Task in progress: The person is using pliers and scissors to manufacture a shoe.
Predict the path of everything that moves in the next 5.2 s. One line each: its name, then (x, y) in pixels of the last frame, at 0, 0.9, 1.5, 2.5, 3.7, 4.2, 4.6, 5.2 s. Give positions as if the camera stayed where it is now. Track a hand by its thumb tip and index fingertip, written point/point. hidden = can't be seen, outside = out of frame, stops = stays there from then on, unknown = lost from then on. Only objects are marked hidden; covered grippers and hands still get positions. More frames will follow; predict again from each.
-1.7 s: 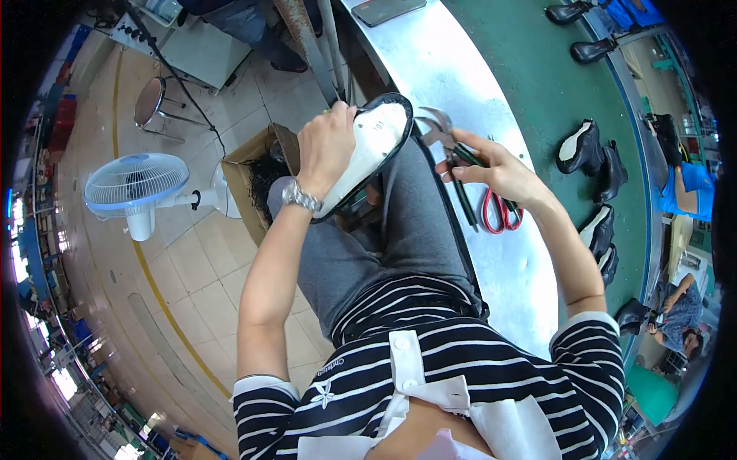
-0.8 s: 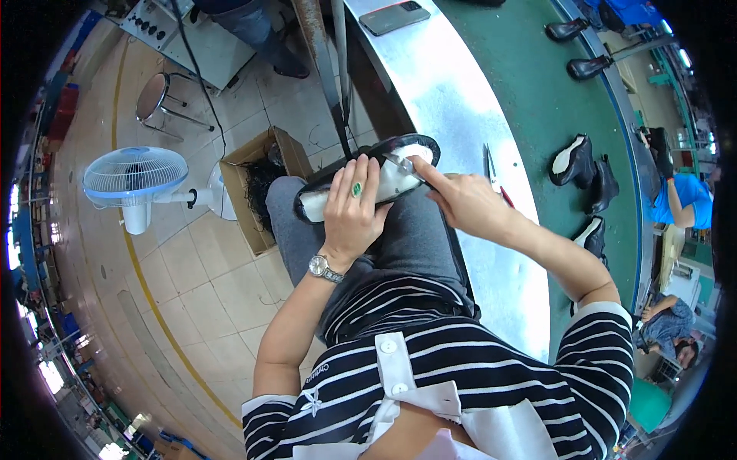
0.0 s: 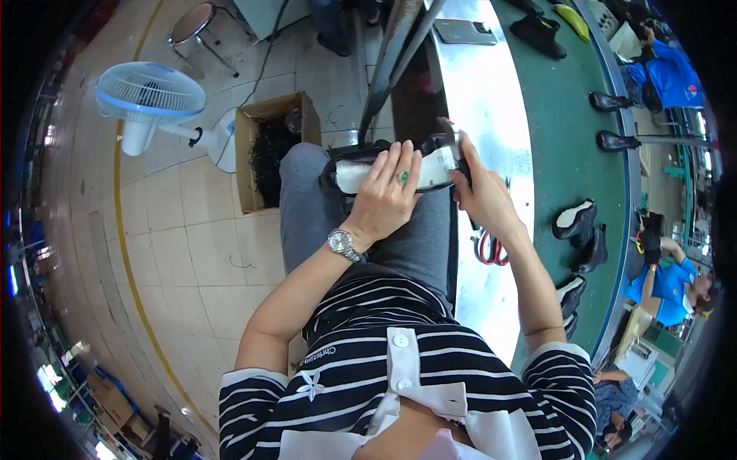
black ankle boot with white insole: (391, 170) (398, 168) (392, 160) (399, 179) (395, 171) (334, 234) (356, 236) (361, 237)
green-handled lasting pliers: (458, 167) (464, 158) (456, 158) (418, 187) (459, 155) (400, 251) (368, 267) (383, 277)
left hand: (412, 191)/(416, 153) (421, 180)/(415, 157) (416, 164)/(409, 146) (389, 199)/(385, 161) (379, 205)/(389, 167) (311, 239)/(312, 230) (335, 262)/(335, 256) (325, 243)/(342, 213)
right hand: (462, 170)/(470, 129) (459, 169)/(458, 130) (463, 172)/(457, 130) (431, 204)/(425, 150) (455, 154)/(449, 114) (404, 268)/(383, 226) (392, 287)/(352, 248) (396, 287)/(355, 260)

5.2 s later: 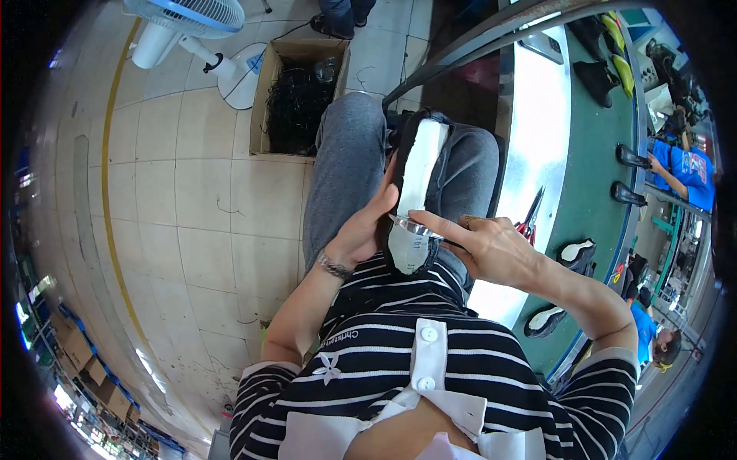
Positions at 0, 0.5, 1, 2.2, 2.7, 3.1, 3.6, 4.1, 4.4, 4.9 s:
green-handled lasting pliers: (438, 236) (454, 196) (445, 146) (441, 244) (439, 252) (408, 232) (409, 226) (403, 264) (409, 260) (431, 167)
left hand: (385, 185)/(394, 161) (409, 187)/(398, 151) (409, 181)/(401, 141) (372, 190)/(407, 180) (401, 213)/(391, 167) (407, 231)/(394, 173) (392, 224)/(389, 189) (411, 268)/(384, 185) (408, 278)/(398, 210) (424, 200)/(406, 158)
right hand: (446, 250)/(415, 211) (465, 230)/(433, 170) (450, 165)/(423, 114) (458, 248)/(394, 236) (453, 266)/(414, 229) (421, 244)/(384, 201) (424, 242)/(387, 201) (423, 271)/(368, 259) (427, 281)/(378, 258) (442, 187)/(414, 135)

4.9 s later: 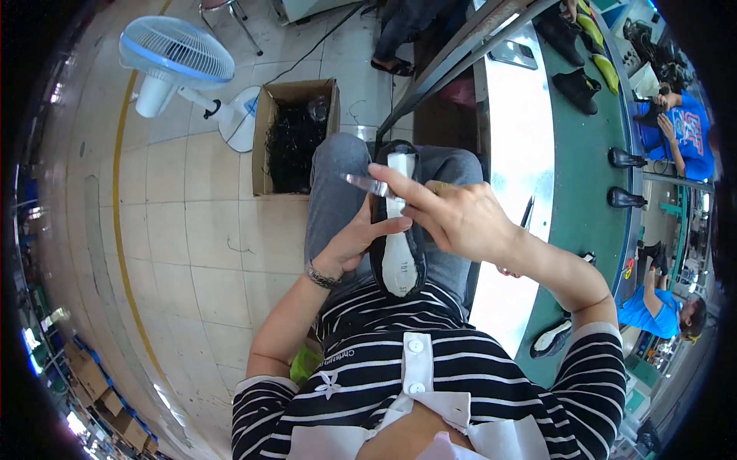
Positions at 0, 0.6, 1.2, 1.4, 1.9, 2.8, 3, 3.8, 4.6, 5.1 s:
black ankle boot with white insole: (396, 219) (411, 193) (399, 241) (409, 253) (413, 241) (418, 227) (427, 216) (523, 199) (587, 210) (587, 210)
black ankle boot with white insole: (577, 89) (577, 89) (577, 89) (577, 89) (577, 89) (577, 89) (577, 89) (577, 89) (599, 114) (629, 185)
green-handled lasting pliers: (403, 195) (487, 222) (455, 262) (460, 276) (451, 291) (477, 254) (510, 198) hidden (501, 226) (501, 226)
left hand: (407, 226)/(391, 188) (414, 264)/(399, 175) (402, 290)/(395, 206) (400, 296)/(407, 206) (440, 226)/(423, 197) (441, 198)/(431, 201) (445, 190)/(434, 195) (408, 164)/(400, 140) (362, 170)/(352, 148) (468, 205)/(471, 151)
right hand: (419, 212)/(382, 168) (456, 259)/(506, 182) (434, 290)/(479, 229) (472, 270)/(452, 263) (446, 277)/(439, 292) (471, 226)/(471, 246) (503, 210)/(510, 198) (530, 240)/(544, 220) (568, 92)/(579, 96) (630, 160)/(622, 162)

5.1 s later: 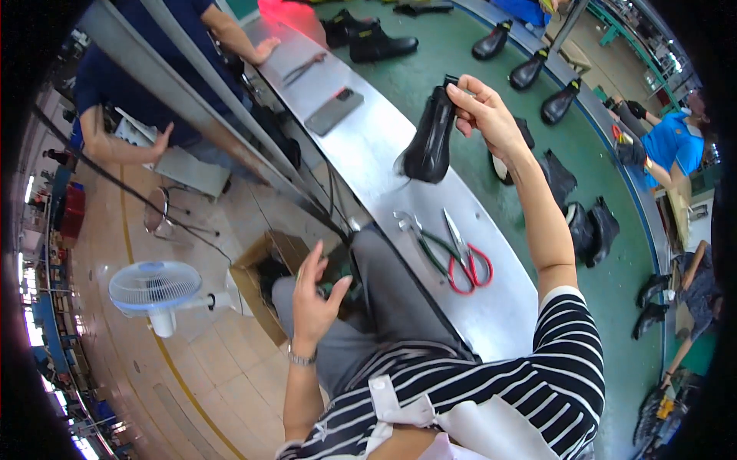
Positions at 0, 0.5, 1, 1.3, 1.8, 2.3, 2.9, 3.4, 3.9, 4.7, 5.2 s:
black ankle boot with white insole: (431, 138) (363, 297) (314, 339) (331, 328) (332, 321) (333, 326) (331, 322) (331, 328) (331, 326) (317, 334) (314, 332)
green-handled lasting pliers: (426, 242) (426, 242) (430, 233) (399, 293) (321, 305) (327, 304) (290, 294) (275, 300) (376, 226) (384, 248) (384, 248)
red-handled scissors: (464, 255) (464, 255) (464, 255) (464, 255) (464, 255) (464, 255) (464, 255) (464, 255) (464, 255) (408, 317) (336, 354)
left hand: (349, 284)/(319, 246) (380, 350)/(337, 290) (303, 343)/(307, 329) (316, 320)/(315, 304) (297, 290)/(294, 273) (298, 293)/(295, 277) (294, 288)/(291, 275) (287, 291)/(288, 277) (293, 278)/(301, 271) (288, 329)/(274, 301) (302, 316)/(302, 320)
right hand: (448, 89)/(448, 99) (389, 230)/(390, 217) (424, 233)/(429, 218) (381, 282)/(377, 266) (322, 307)/(319, 279) (340, 309)/(319, 275) (325, 289)/(288, 259) (311, 294)/(271, 264) (390, 233)/(388, 198) (431, 325)/(426, 307) (364, 351)/(378, 365)

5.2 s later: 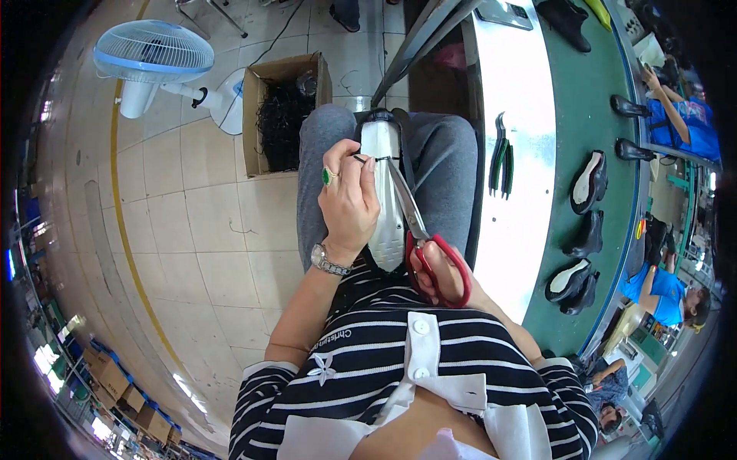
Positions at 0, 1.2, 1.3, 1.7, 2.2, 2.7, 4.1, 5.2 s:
black ankle boot with white insole: (382, 190) (418, 170) (423, 163) (434, 114) (432, 127) (431, 128) (428, 119) (422, 106)
green-handled lasting pliers: (501, 156) (504, 150) (508, 151) (518, 167) (493, 150) (495, 150) (474, 121) (438, 106)
red-handled scissors: (421, 236) (527, 147) stops
left hand: (369, 161)/(365, 165) (449, 182)/(452, 149) (456, 176)/(458, 143) (442, 90)/(436, 83) (432, 160)/(440, 90) (427, 160)/(445, 112) (437, 142)/(441, 112) (390, 137)/(386, 89)
right hand: (426, 245)/(411, 267) (508, 140)/(510, 135) (512, 140)/(509, 134) (507, 175)/(509, 143) (480, 157)/(473, 122) (493, 172)/(487, 130) (474, 140)/(473, 89) (436, 128)/(439, 71)

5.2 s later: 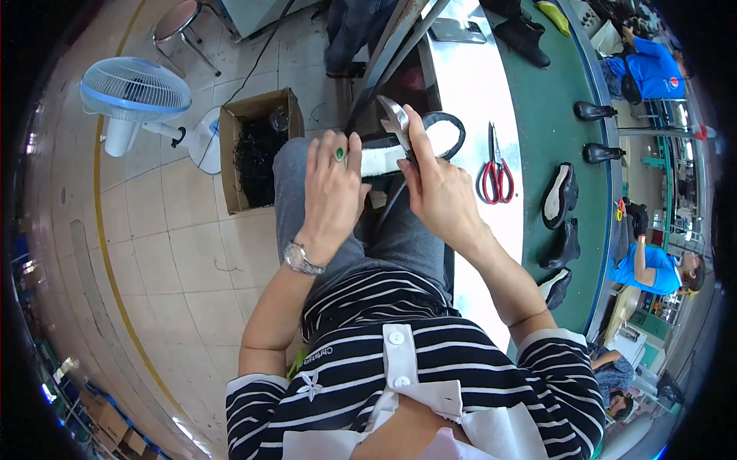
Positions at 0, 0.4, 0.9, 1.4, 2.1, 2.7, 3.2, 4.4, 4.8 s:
black ankle boot with white insole: (394, 149) (394, 149) (348, 215) (351, 213) (352, 217) (350, 225) (352, 220) stops
green-handled lasting pliers: (409, 149) (385, 157) (420, 217) (368, 237) (380, 218) (368, 193) (365, 213) (375, 263) (360, 253)
left hand: (367, 180)/(360, 136) (361, 180)/(356, 130) (347, 230)/(321, 200) (335, 236)/(324, 216) (345, 203)/(338, 171) (348, 213)/(337, 178) (353, 236)/(335, 175) (354, 243)/(330, 199) (356, 255)/(328, 195)
right hand: (408, 169)/(408, 115) (390, 173)/(392, 120) (417, 231)/(411, 191) (387, 256)/(348, 218) (392, 237)/(350, 190) (382, 207)/(341, 173) (378, 226)/(346, 187) (394, 276)/(349, 243) (375, 256)/(331, 229)

